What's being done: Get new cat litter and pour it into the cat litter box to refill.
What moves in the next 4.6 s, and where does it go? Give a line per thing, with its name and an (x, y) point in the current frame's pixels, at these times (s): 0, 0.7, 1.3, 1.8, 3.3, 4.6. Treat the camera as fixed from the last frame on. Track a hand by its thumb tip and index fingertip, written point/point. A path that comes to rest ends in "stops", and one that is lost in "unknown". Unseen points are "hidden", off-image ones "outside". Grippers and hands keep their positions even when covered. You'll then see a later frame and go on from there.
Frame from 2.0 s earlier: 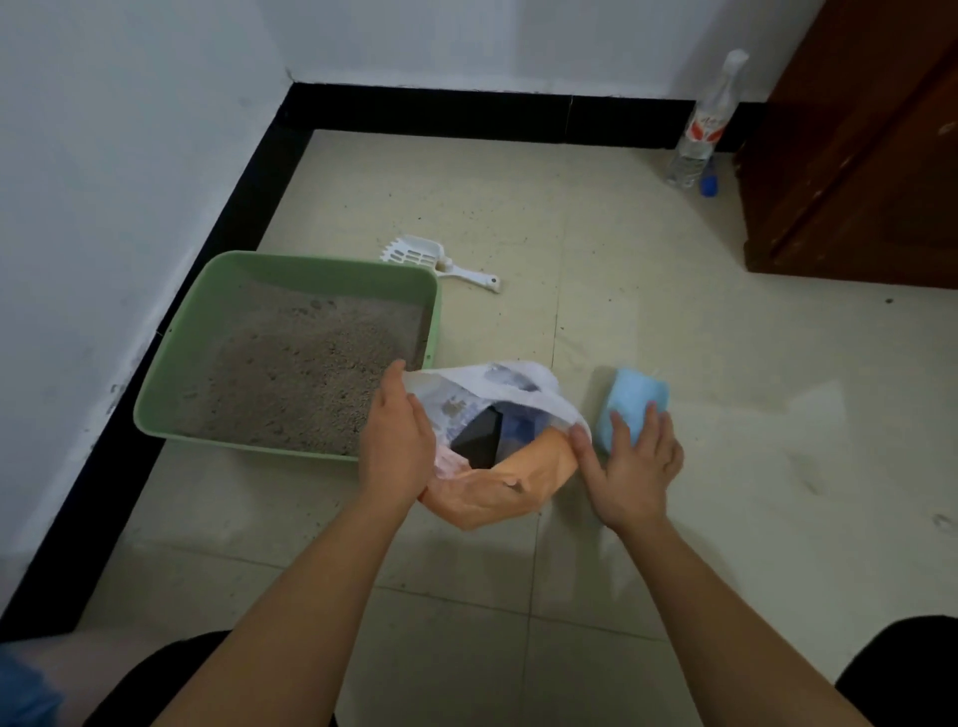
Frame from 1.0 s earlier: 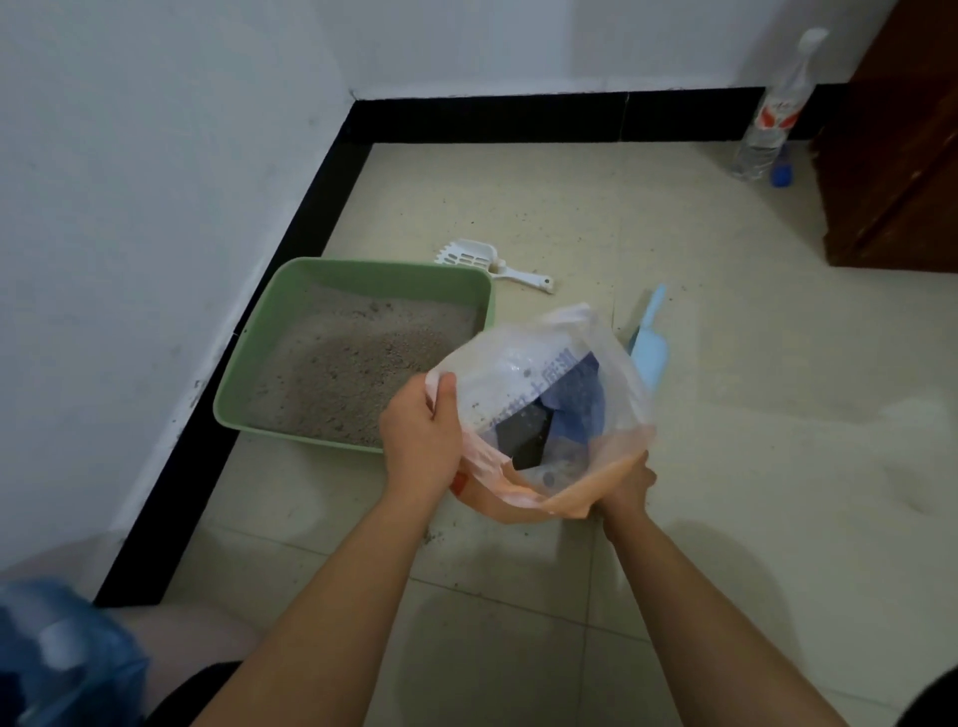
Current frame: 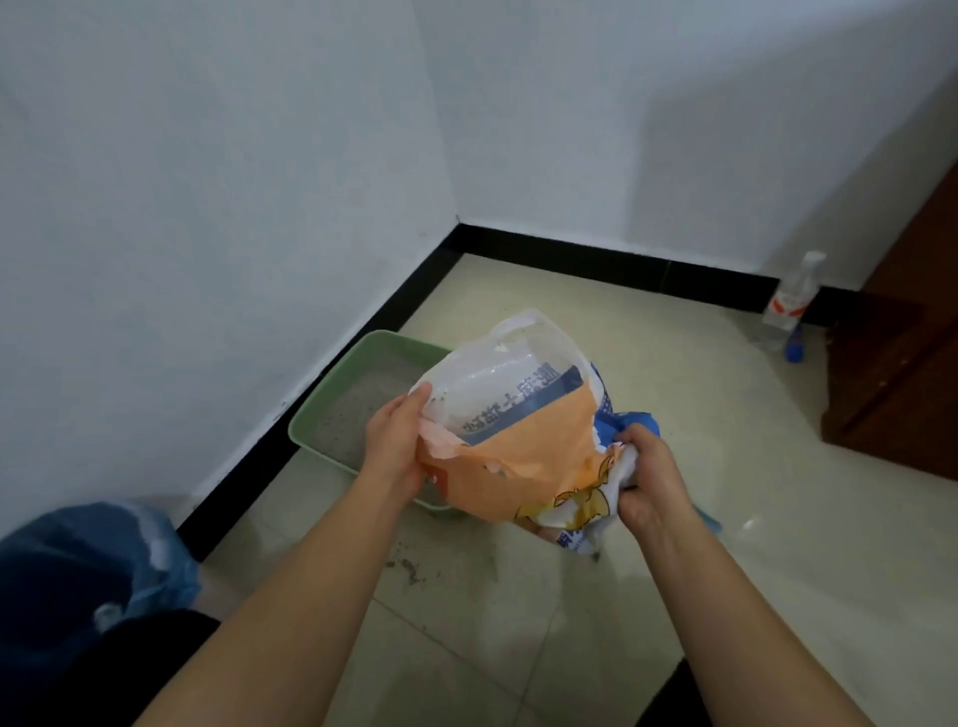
orange and white cat litter bag: (524, 438) (501, 424) (472, 414) (481, 412) (439, 423) (445, 381)
left hand: (433, 386)/(437, 396) (412, 439)/(452, 423) (450, 415)/(478, 424) (435, 443)/(441, 446) (432, 447)/(432, 441) (404, 442)/(422, 435)
right hand: (609, 440)/(617, 447) (557, 414)/(579, 417) (470, 355)/(532, 358) (499, 363)/(527, 331) (442, 386)/(453, 395) (454, 344)/(456, 356)

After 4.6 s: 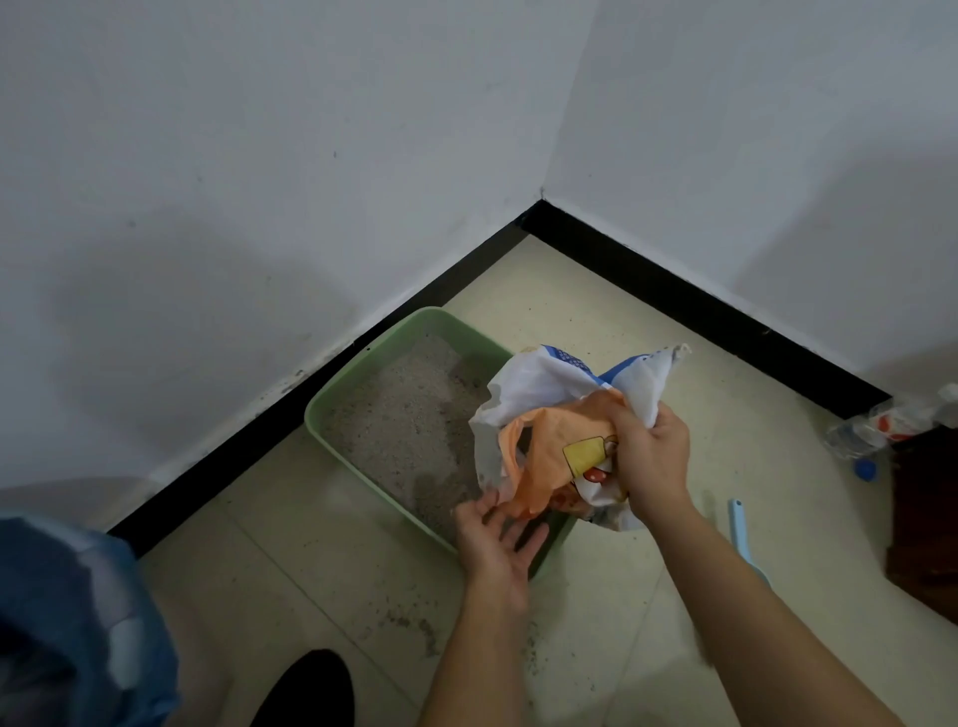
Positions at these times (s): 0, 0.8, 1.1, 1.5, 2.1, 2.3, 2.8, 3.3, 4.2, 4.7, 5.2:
orange and white cat litter bag: (569, 435) (573, 439) (578, 449) (557, 435) (549, 451) (557, 449) (568, 446) (553, 410) (548, 425) (530, 444) (546, 456)
left hand: (484, 493)/(504, 485) (487, 445)/(491, 462) (482, 479)/(471, 475) (522, 453)/(528, 443) (538, 509)/(530, 509) (562, 533)/(530, 508) (511, 484)/(471, 457) (454, 396)/(460, 405) (455, 420)/(444, 395) (488, 514)/(485, 525) (472, 519)/(488, 517)
right hand: (608, 396)/(606, 413) (629, 396)/(625, 410) (644, 409)/(641, 419) (617, 408)/(619, 415) (603, 416)/(602, 409) (614, 412)/(613, 407) (629, 392)/(626, 405) (623, 399)/(617, 392) (597, 412)/(593, 397) (564, 405)/(602, 389) (592, 455)/(606, 404)

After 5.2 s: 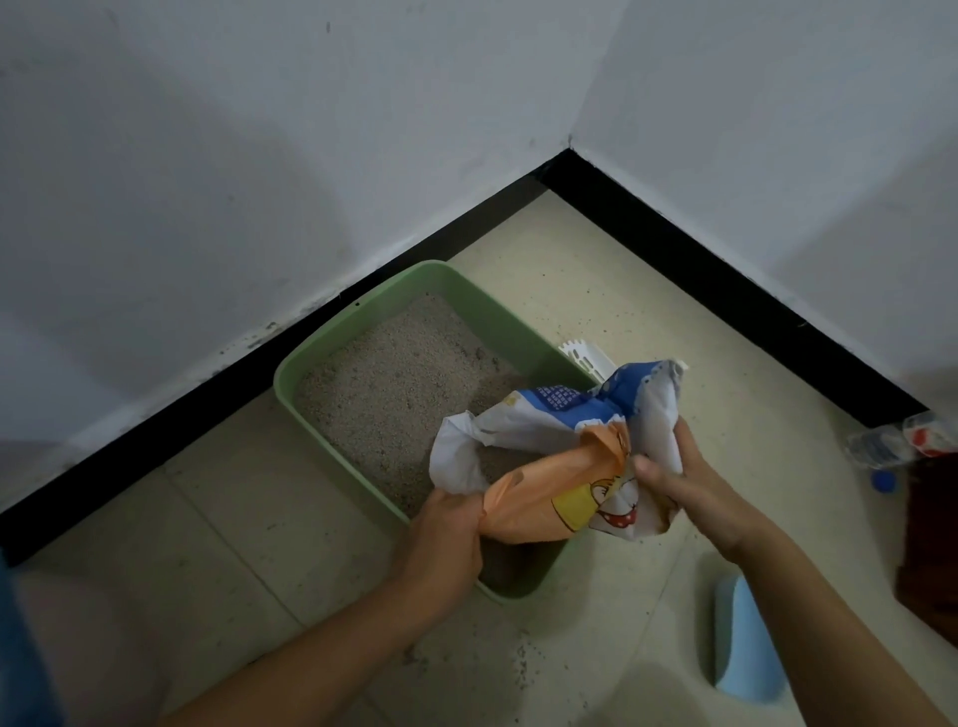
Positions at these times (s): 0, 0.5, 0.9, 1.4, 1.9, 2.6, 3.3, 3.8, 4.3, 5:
orange and white cat litter bag: (566, 454) (555, 464) (595, 421) (610, 399) (616, 381) (623, 378) (607, 390) (584, 375) (579, 349) (547, 380)
left hand: (468, 519)/(487, 516) (481, 516)/(497, 473) (537, 516)/(530, 504) (520, 477)/(524, 458) (481, 483)/(485, 456) (475, 470)/(486, 447) (506, 480)/(503, 458) (493, 430)/(508, 422) (463, 394)/(467, 386) (441, 410)/(441, 409)
right hand: (635, 466)/(641, 397) (620, 468)/(616, 459) (660, 397)/(662, 387) (677, 386)/(694, 366) (679, 347)/(698, 334) (696, 352)/(713, 331) (678, 360)/(669, 351) (643, 351)/(667, 355) (653, 334)/(694, 331) (573, 341)/(637, 331)

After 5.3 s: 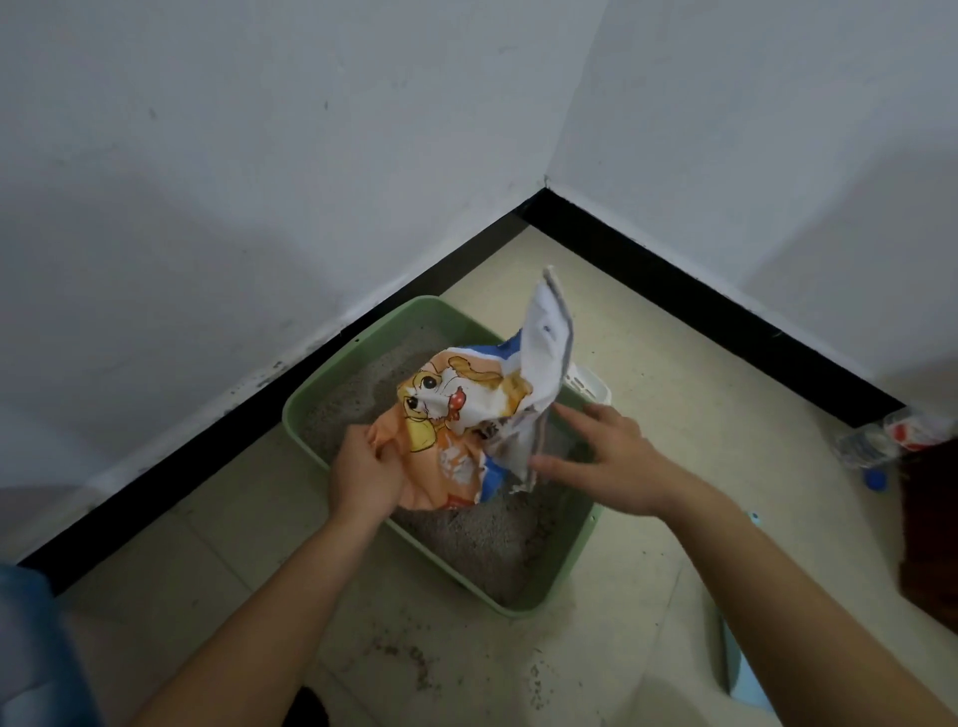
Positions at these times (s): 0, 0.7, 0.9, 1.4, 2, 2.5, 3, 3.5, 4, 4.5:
orange and white cat litter bag: (476, 408) (487, 395) (498, 412) (515, 378) (536, 334) (563, 306) (703, 390) (646, 519) (600, 477) outside
left hand: (389, 439)/(386, 437) (380, 447)/(380, 406) (370, 299)/(402, 303) (428, 216)/(380, 129) (379, 91)/(390, 83) (392, 10)/outside (907, 216)/(936, 103) (503, 572)/(413, 531) (488, 379)/(467, 355) unknown
right hand: (529, 458)/(547, 400) (593, 435)/(592, 412) (625, 412)/(620, 405) (690, 363)/(671, 318) (810, 280)/(769, 262) (889, 293)/(847, 271) (899, 466)/(875, 375) (852, 647)/(824, 609) (750, 600)/(724, 582) (862, 525)/(828, 491)

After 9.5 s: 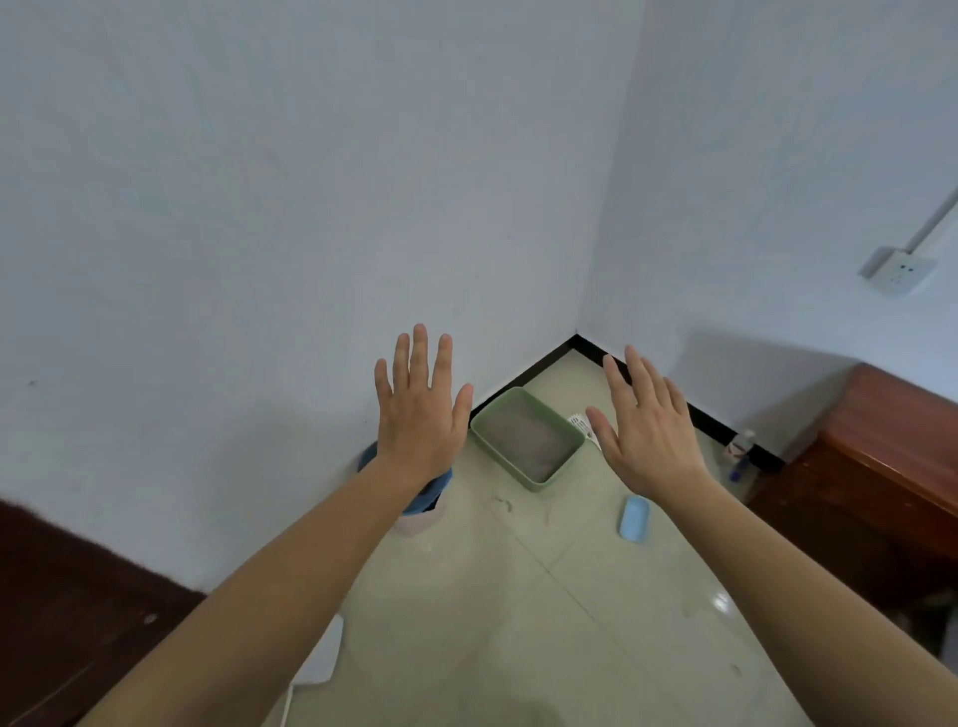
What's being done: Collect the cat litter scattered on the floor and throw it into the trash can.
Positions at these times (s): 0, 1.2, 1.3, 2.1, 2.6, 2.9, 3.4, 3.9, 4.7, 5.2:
loose gray cat litter granules: (503, 502) (503, 502) (503, 502) (496, 497) (486, 509) (510, 520) (494, 520) (491, 524) (489, 524) (515, 530)
left hand: (464, 389)/(440, 347) (503, 497)/(494, 481) (499, 505)/(490, 489) (483, 508)/(483, 494) (464, 489)/(457, 476) (501, 508)/(501, 494) (468, 515)/(461, 500) (468, 503)/(463, 488) (459, 520)/(452, 506) (513, 521)/(510, 505)
right hand: (595, 406)/(615, 359) (538, 507)/(548, 494) (536, 518)/(548, 504) (497, 512)/(502, 497) (495, 529)/(493, 511) (538, 500)/(554, 488) (503, 522)/(504, 503) (482, 498)/(480, 483) (494, 529)/(498, 508) (556, 526)/(578, 521)

